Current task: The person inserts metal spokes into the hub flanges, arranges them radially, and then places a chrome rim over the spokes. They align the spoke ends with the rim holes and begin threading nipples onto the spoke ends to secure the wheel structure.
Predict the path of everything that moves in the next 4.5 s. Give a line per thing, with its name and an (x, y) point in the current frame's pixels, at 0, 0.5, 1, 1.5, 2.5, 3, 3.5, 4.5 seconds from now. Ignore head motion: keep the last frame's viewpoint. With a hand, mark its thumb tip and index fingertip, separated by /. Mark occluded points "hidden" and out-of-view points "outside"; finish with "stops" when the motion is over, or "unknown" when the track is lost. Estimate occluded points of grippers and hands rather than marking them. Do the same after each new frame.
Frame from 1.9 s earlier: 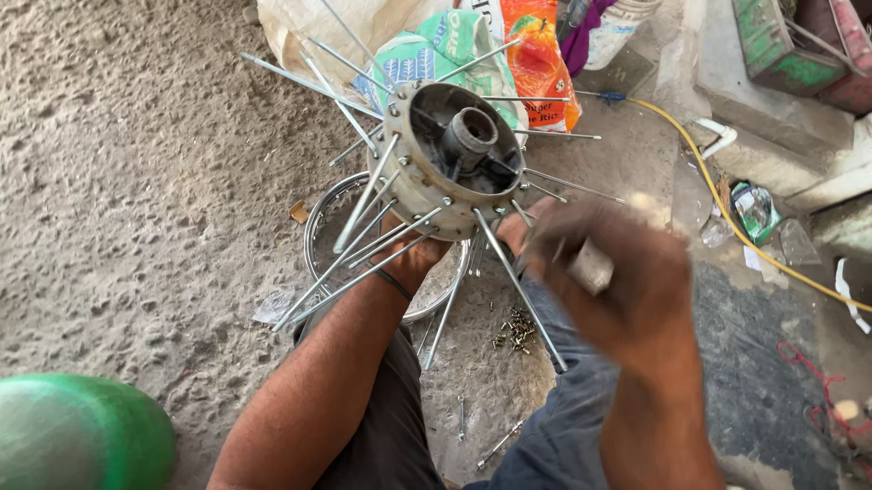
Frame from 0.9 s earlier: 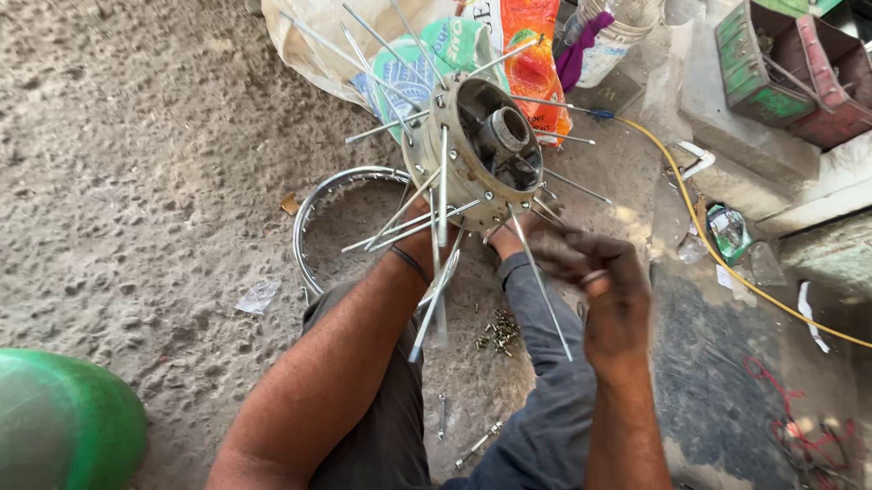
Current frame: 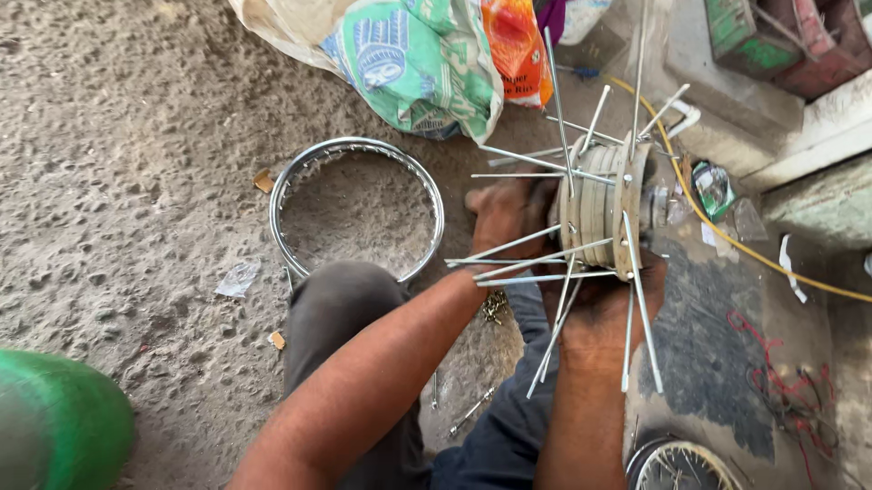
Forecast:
metal wheel hub with spokes: (606, 207) (608, 258) (486, 236) (436, 163) (439, 113) (441, 116) (447, 117) (437, 118)
single metal spoke: (401, 325) (401, 325) (401, 325) (401, 325) (572, 267) (619, 222) (541, 216) (532, 162)
left hand: (546, 199)/(545, 173) (479, 301)/(469, 295) (437, 210)/(459, 220) (348, 134)/(389, 125) (364, 91)/(397, 85) (364, 89)/(397, 86) (373, 88)/(408, 89) (368, 85)/(399, 86)
right hand: (655, 249)/(614, 218) (648, 300)/(616, 275) (505, 277)/(496, 252) (406, 313)/(417, 320) (590, 270)/(595, 268) (690, 211)/(707, 202) (579, 213)/(565, 224) (566, 163)/(550, 177)

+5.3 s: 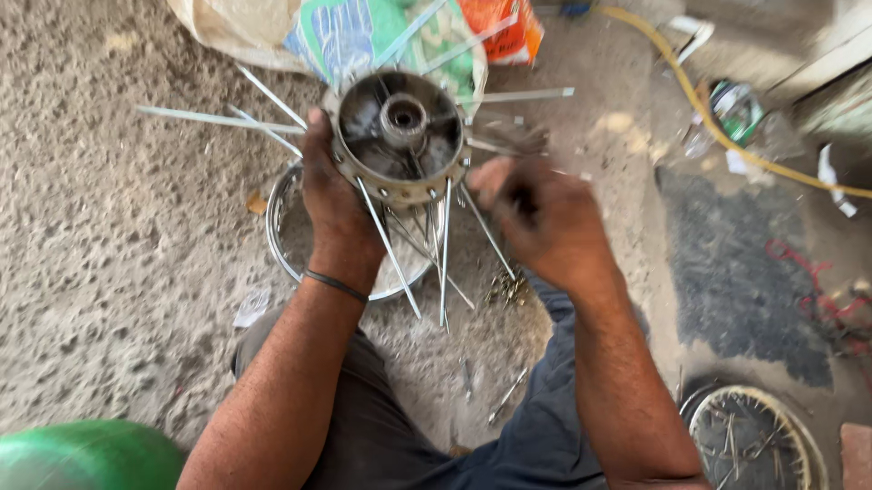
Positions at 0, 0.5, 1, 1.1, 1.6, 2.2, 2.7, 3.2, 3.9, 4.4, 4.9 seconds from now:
metal wheel hub with spokes: (401, 136) (302, 176) (202, 215) (176, 201) (242, 186) (325, 115) (409, 142) (438, 162) (426, 167) (418, 163) (415, 161)
single metal spoke: (306, 321) (306, 321) (306, 321) (306, 321) (319, 342) (462, 295) (568, 189) (489, 185) hidden hidden hidden
right hand: (502, 200)/(515, 171) (465, 366)/(468, 362) (370, 340)/(374, 335) (335, 341)/(337, 336) (320, 356)/(322, 343) (448, 316)/(449, 324) (559, 186)/(578, 163) (456, 206)/(467, 183) (430, 264)/(430, 175) (540, 228)/(554, 198) (532, 262)/(544, 256)

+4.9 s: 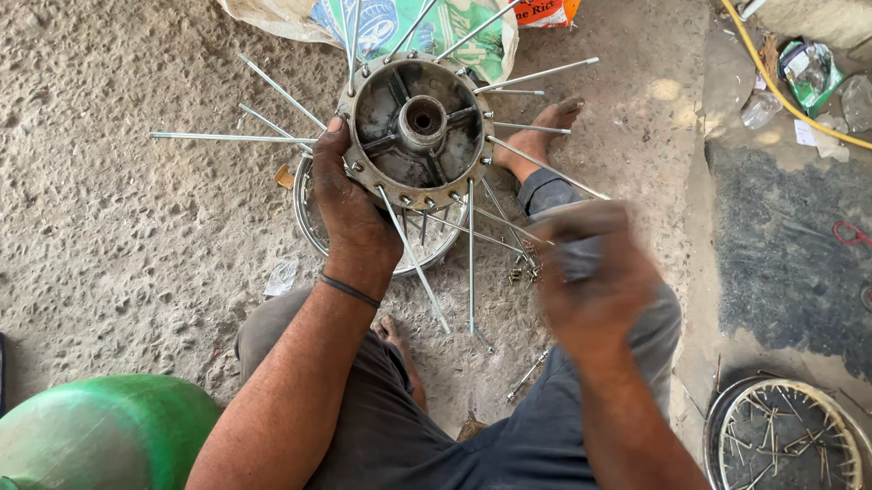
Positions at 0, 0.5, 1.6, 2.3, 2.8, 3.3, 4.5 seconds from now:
metal wheel hub with spokes: (416, 129) (426, 122) (426, 126) (427, 124) (432, 126) (435, 131) (460, 145)
left hand: (332, 124)/(366, 111) (345, 122)/(377, 110) (350, 124)/(385, 113) (351, 120)/(384, 108) (353, 123)/(388, 114) (359, 125)/(399, 114) (398, 134)/(424, 130)
right hand: (528, 233)/(540, 227) (473, 212)/(481, 197) (468, 262)/(469, 247) (444, 263)/(442, 261) (440, 245)/(440, 236) (453, 240)/(469, 214) (512, 151)/(517, 165)

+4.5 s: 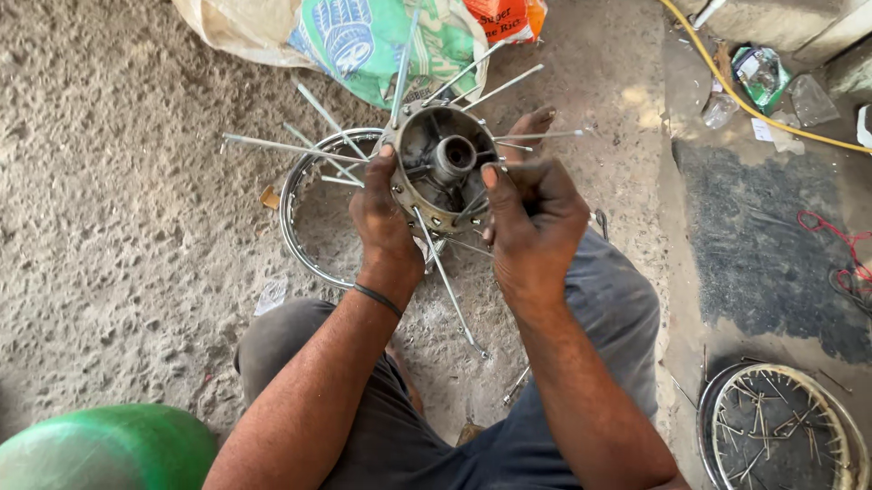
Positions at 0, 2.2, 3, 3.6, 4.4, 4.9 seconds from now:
metal wheel hub with spokes: (443, 163) hidden (429, 176) (492, 212) (536, 205) (484, 224)
chrome wheel rim: (362, 208) (362, 208) (362, 208) (362, 208) (364, 191) (327, 193)
right hand: (492, 168)/(497, 181) (459, 285)/(471, 260) (507, 235)/(493, 229) (518, 234)/(489, 222) (550, 234)/(537, 214) (505, 252)/(502, 228)

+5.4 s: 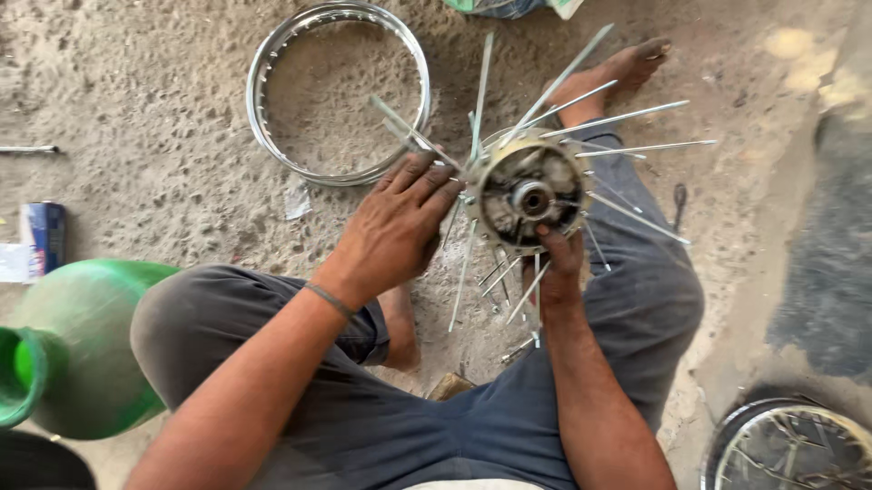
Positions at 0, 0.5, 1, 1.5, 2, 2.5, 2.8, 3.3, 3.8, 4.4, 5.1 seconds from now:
metal wheel hub with spokes: (529, 193) (508, 205) (516, 200) (518, 202) (510, 199) (498, 201) (503, 197) (496, 199) stops
left hand: (438, 218)/(458, 180) (438, 237)/(442, 205) (441, 230)/(451, 225) (461, 233)/(449, 218) (466, 229)/(450, 212) (466, 246)/(448, 215) (473, 264)/(470, 244) (474, 275)/(473, 256) (472, 278)/(470, 266) (476, 288)/(477, 268) (465, 273)/(467, 266)
right hand: (541, 228)/(548, 196) (528, 242)/(526, 207) (537, 237)/(525, 208) (534, 237)/(524, 210) (524, 235)/(521, 209) (517, 235)/(510, 213) (518, 233)/(513, 212) (516, 235)/(511, 216) (517, 238)/(513, 217) (514, 238)/(509, 219) (508, 241)/(513, 218)

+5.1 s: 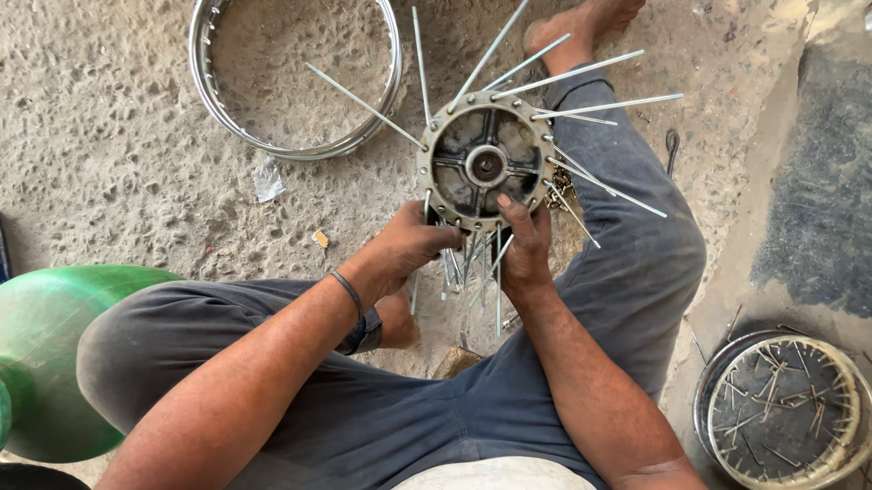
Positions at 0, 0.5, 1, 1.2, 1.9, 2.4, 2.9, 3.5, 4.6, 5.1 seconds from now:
metal wheel hub with spokes: (486, 161) (491, 158) (440, 104) (430, 102) (419, 100) (408, 84) (415, 97) (419, 97) (429, 162) (453, 177)
left hand: (463, 239)/(463, 231) (465, 250)/(463, 239) (421, 206)/(421, 199) (406, 205)/(407, 196) (399, 204)/(405, 197) (394, 198)/(401, 189) (396, 208)/(399, 198) (400, 208)/(400, 201) (419, 222)/(427, 230) (417, 241)/(430, 235)
right hand: (507, 201)/(508, 175) (516, 195)/(506, 174) (503, 211)/(485, 176) (544, 180)/(548, 161) (461, 204)/(465, 173) (485, 178)/(489, 161) (520, 155)/(530, 149) (474, 184)/(463, 156) (440, 228)/(428, 238) (405, 272)/(450, 280)

